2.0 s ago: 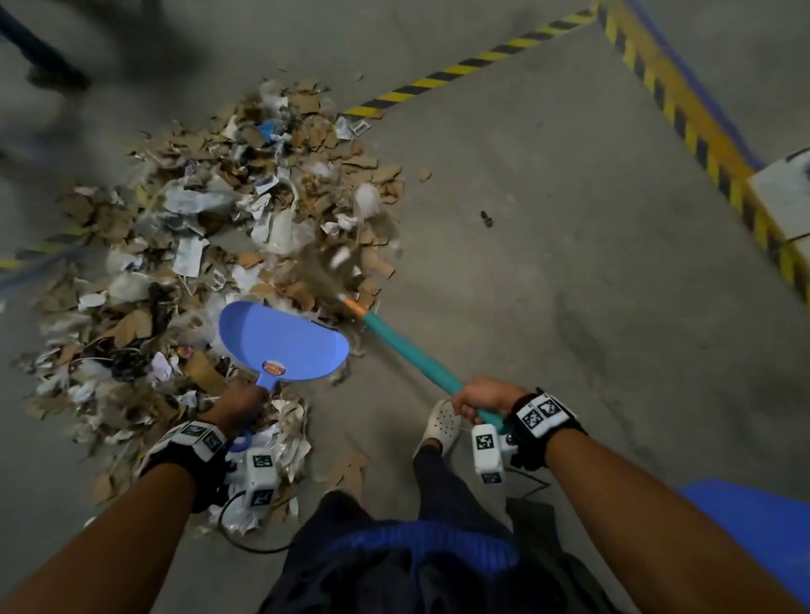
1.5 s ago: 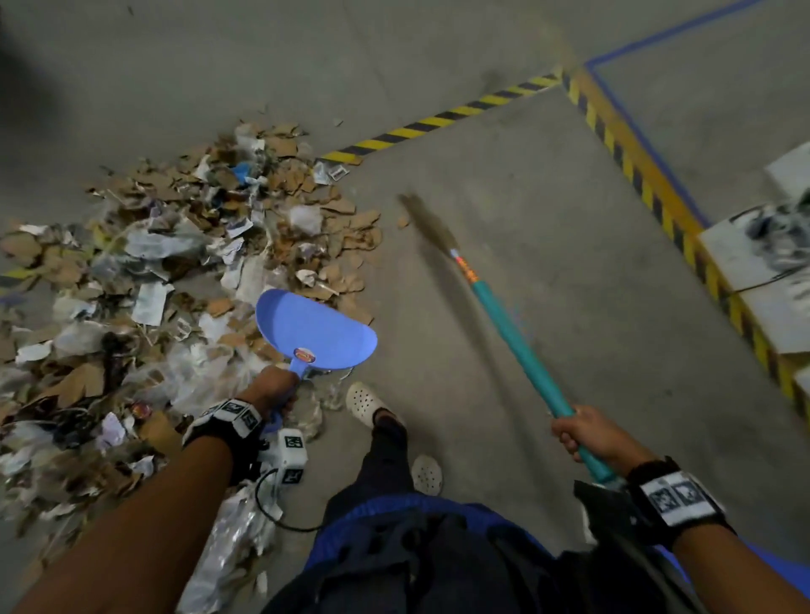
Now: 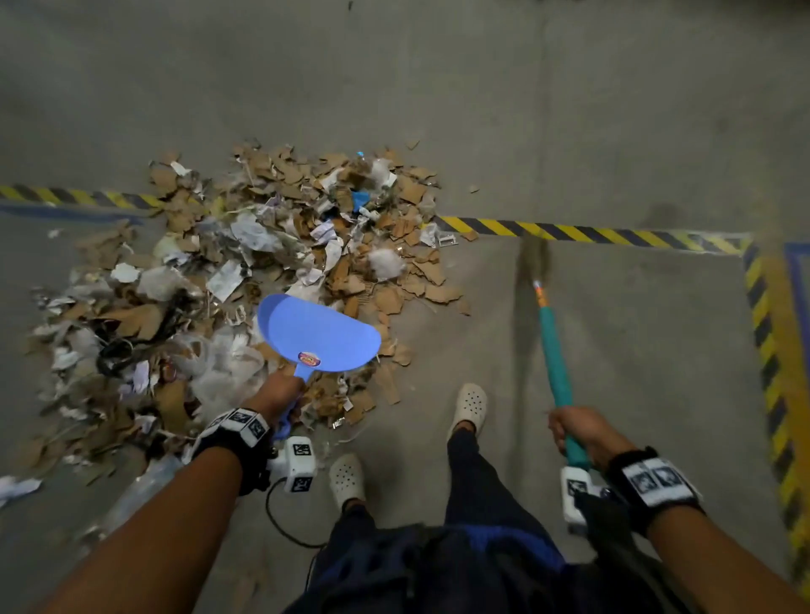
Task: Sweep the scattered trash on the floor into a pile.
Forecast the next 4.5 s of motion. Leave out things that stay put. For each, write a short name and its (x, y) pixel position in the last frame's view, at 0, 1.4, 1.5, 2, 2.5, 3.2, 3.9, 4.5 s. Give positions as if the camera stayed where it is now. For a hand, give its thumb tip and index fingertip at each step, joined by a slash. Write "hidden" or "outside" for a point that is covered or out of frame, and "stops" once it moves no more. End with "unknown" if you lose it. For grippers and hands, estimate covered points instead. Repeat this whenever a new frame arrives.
blue plastic dustpan: (316, 337) (407, 204) (397, 200) (333, 204) (336, 158) (353, 178) (362, 184) (389, 250)
grass broom with teal handle: (551, 342) (616, 179) (580, 180) (419, 173) (507, 57) (382, 108) (425, 63) (457, 158)
pile of cardboard, paper and plastic scraps: (234, 291) (234, 291) (234, 291) (260, 177) (246, 159) (262, 131) (268, 135) (260, 204)
left hand: (306, 381)/(303, 388) (400, 246)/(402, 248) (390, 244)/(392, 243) (344, 231)/(343, 239) (348, 191)/(351, 191) (380, 207)/(382, 197) (393, 215)/(404, 212) (421, 274)/(432, 271)
right hand: (558, 423)/(560, 425) (629, 239)/(634, 229) (587, 229)/(591, 219) (514, 201)/(515, 199) (622, 95)/(622, 87) (446, 122)/(451, 109) (531, 66)/(532, 64) (502, 175)/(508, 167)

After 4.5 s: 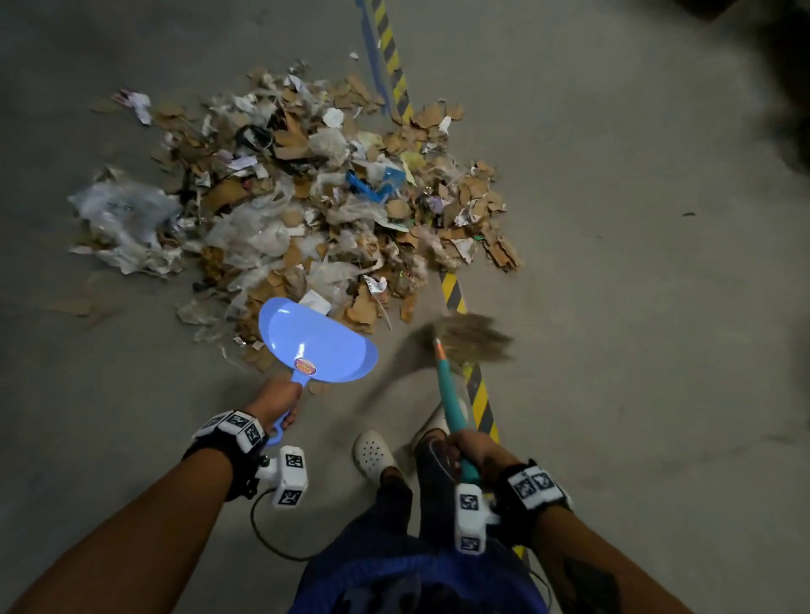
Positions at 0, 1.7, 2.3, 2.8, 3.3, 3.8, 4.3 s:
blue plastic dustpan: (315, 343) (298, 391) (276, 357) (337, 383) (418, 332) (404, 288) (387, 264)
grass broom with teal handle: (448, 386) (351, 234) (364, 163) (417, 274) (439, 185) (438, 115) (468, 173)
pile of cardboard, paper and plastic scraps: (304, 203) (304, 151) (314, 159) (353, 168) (385, 124) (408, 109) (365, 127)
left hand: (299, 386)/(295, 397) (318, 413)/(329, 430) (288, 379)/(301, 406) (353, 398)/(362, 413) (434, 354)/(447, 363) (417, 315)/(434, 328) (389, 307)/(395, 311)
right hand: (446, 447)/(450, 452) (410, 237)/(417, 246) (446, 207)/(463, 222) (535, 267)/(552, 266) (499, 186)/(506, 185) (515, 146)/(531, 147) (575, 252)/(574, 251)

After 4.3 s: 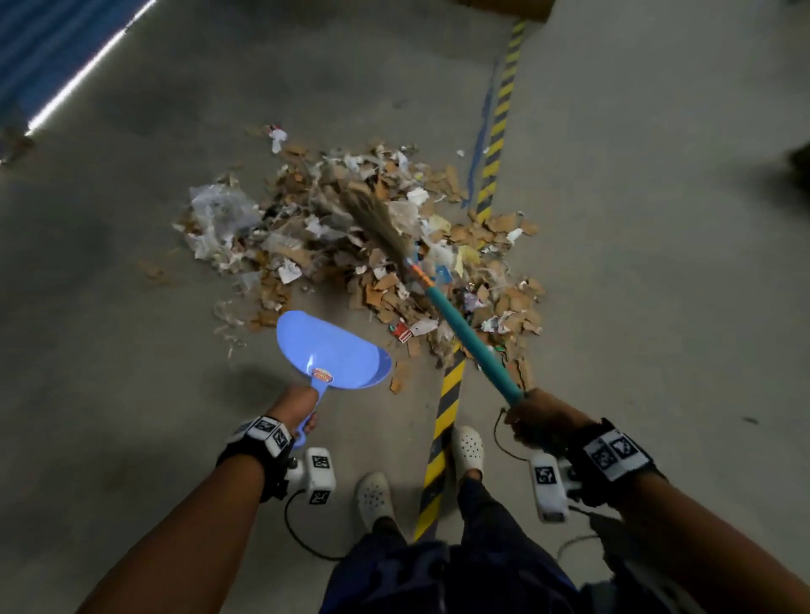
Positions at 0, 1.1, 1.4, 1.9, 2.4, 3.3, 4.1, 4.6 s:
blue plastic dustpan: (332, 353) (381, 308) (346, 255) (314, 249) (303, 280) (267, 218) (269, 281) (267, 299)
grass broom with teal handle: (440, 304) (550, 464) (432, 305) (391, 247) (401, 344) (325, 262) (350, 367) (337, 455)
pile of cardboard, paper and plastic scraps: (361, 247) (361, 247) (380, 179) (345, 151) (298, 212) (298, 144) (350, 226) (350, 226)
left hand: (316, 391)/(313, 398) (332, 322)/(330, 324) (301, 271)/(305, 271) (272, 266)/(273, 264) (256, 300)/(252, 299) (219, 228)/(217, 227) (232, 295)/(220, 294) (224, 311)/(218, 308)
right hand: (511, 422)/(512, 420) (502, 499)/(497, 496) (402, 368)/(401, 366) (385, 342)/(389, 344) (358, 471)/(366, 483) (286, 316)/(282, 313) (296, 485)/(303, 489) (282, 493)/(274, 487)

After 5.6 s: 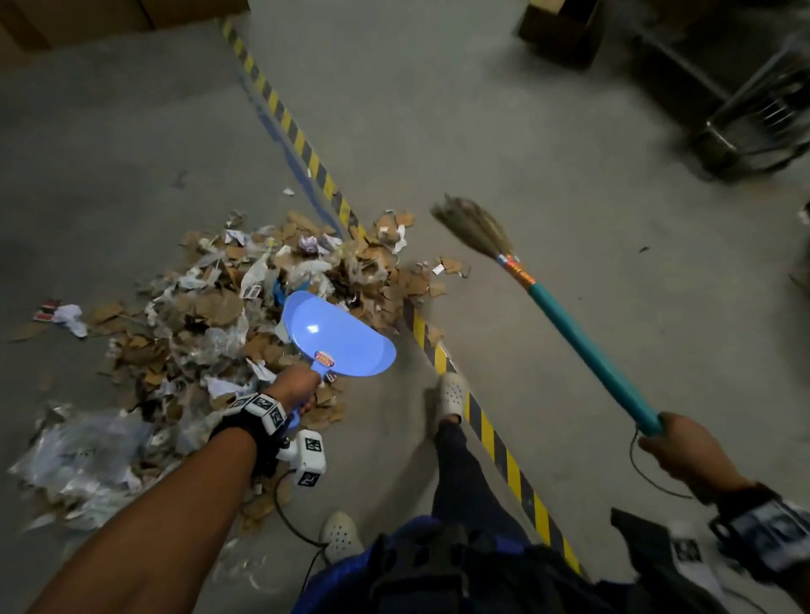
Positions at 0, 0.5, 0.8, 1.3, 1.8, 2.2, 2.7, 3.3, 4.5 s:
blue plastic dustpan: (337, 337) (349, 286) (347, 318) (368, 350) (391, 374) (410, 376) (476, 265) (404, 205) (339, 240)
grass broom with teal handle: (551, 308) (487, 257) (416, 290) (462, 306) (586, 322) (501, 363) (584, 262) (523, 139) (357, 165)
pile of cardboard, paper and plastic scraps: (228, 342) (228, 342) (297, 259) (228, 345) stops
left hand: (324, 369)/(315, 386) (337, 329)/(341, 331) (338, 366)/(343, 361) (362, 393)/(370, 405) (386, 425)/(388, 434) (408, 422)/(417, 429) (479, 276)/(475, 288) (410, 222)/(409, 235) (356, 264)/(365, 260)
right hand: (641, 445)/(650, 445) (498, 308)/(513, 308) (481, 336)/(487, 336) (574, 335)/(569, 331) (667, 399)/(672, 402) (560, 413)/(560, 413) (702, 291)/(704, 293) (549, 185)/(555, 176) (473, 120)/(463, 117)

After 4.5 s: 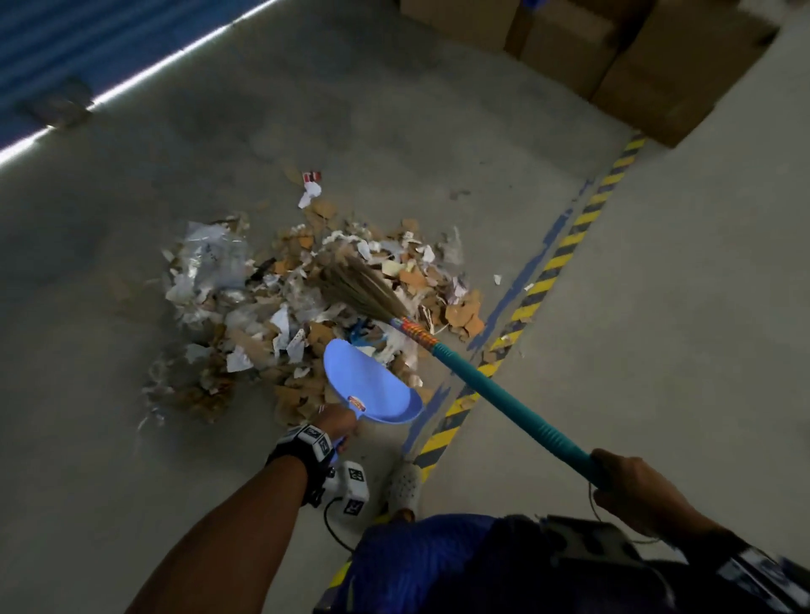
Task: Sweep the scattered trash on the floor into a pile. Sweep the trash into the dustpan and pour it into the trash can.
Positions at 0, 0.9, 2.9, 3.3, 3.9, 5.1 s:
blue plastic dustpan: (370, 384) (241, 483) outside outside outside (8, 391)
grass broom with teal handle: (458, 365) (378, 338) hidden (82, 304) outside (42, 536)
pile of cardboard, paper and plastic scraps: (316, 304) (316, 304) hidden (220, 286) (214, 322) (214, 322)
left hand: (354, 414)/(353, 424) (244, 549)/(229, 573) outside outside outside outside
right hand: (595, 493)/(591, 477) (471, 396)/(483, 402) unknown

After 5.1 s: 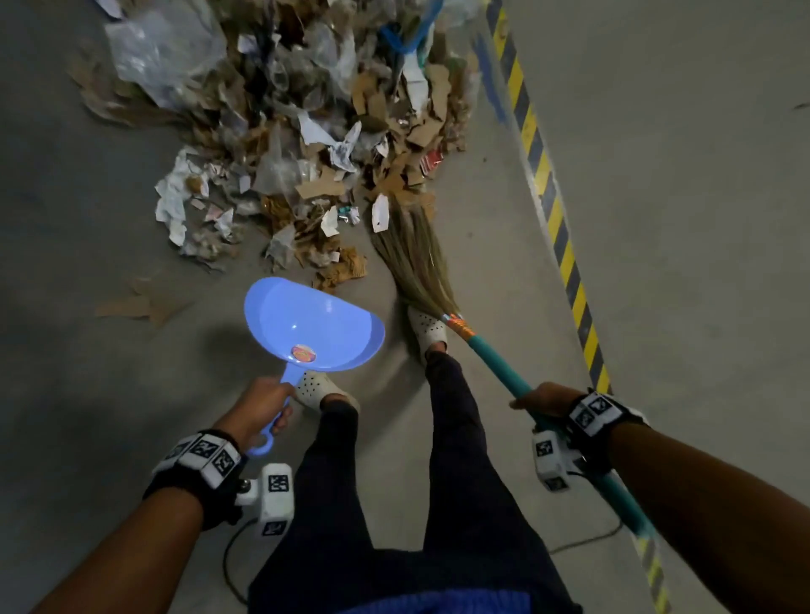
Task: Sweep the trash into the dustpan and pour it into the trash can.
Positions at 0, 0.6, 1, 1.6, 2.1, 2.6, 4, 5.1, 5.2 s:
blue plastic dustpan: (311, 328) (361, 283) (343, 245) (156, 250) (232, 241) (292, 238) (264, 228) (323, 240) (320, 235)
grass broom with teal handle: (478, 344) (470, 315) (500, 282) (410, 220) (330, 188) (419, 222) (427, 207) (368, 228) hidden
pile of cardboard, paper and plastic scraps: (304, 120) (304, 120) (304, 120) (304, 120) (311, 137) (314, 155) (336, 152) (321, 149) hidden
left hand: (290, 391)/(289, 395) (359, 328)/(361, 337) (330, 296)/(330, 306) (71, 263)/(52, 280) (209, 260)/(204, 272) (260, 249)/(253, 259) (240, 225)/(237, 235) (305, 248)/(303, 248) (304, 237)/(306, 246)
right hand: (508, 409)/(529, 411) (481, 338)/(494, 350) (535, 338)/(550, 353) (440, 266)/(459, 258) (376, 209)/(386, 205) (460, 257)/(471, 258) (434, 222)/(439, 242) (383, 237)/(390, 252) unknown

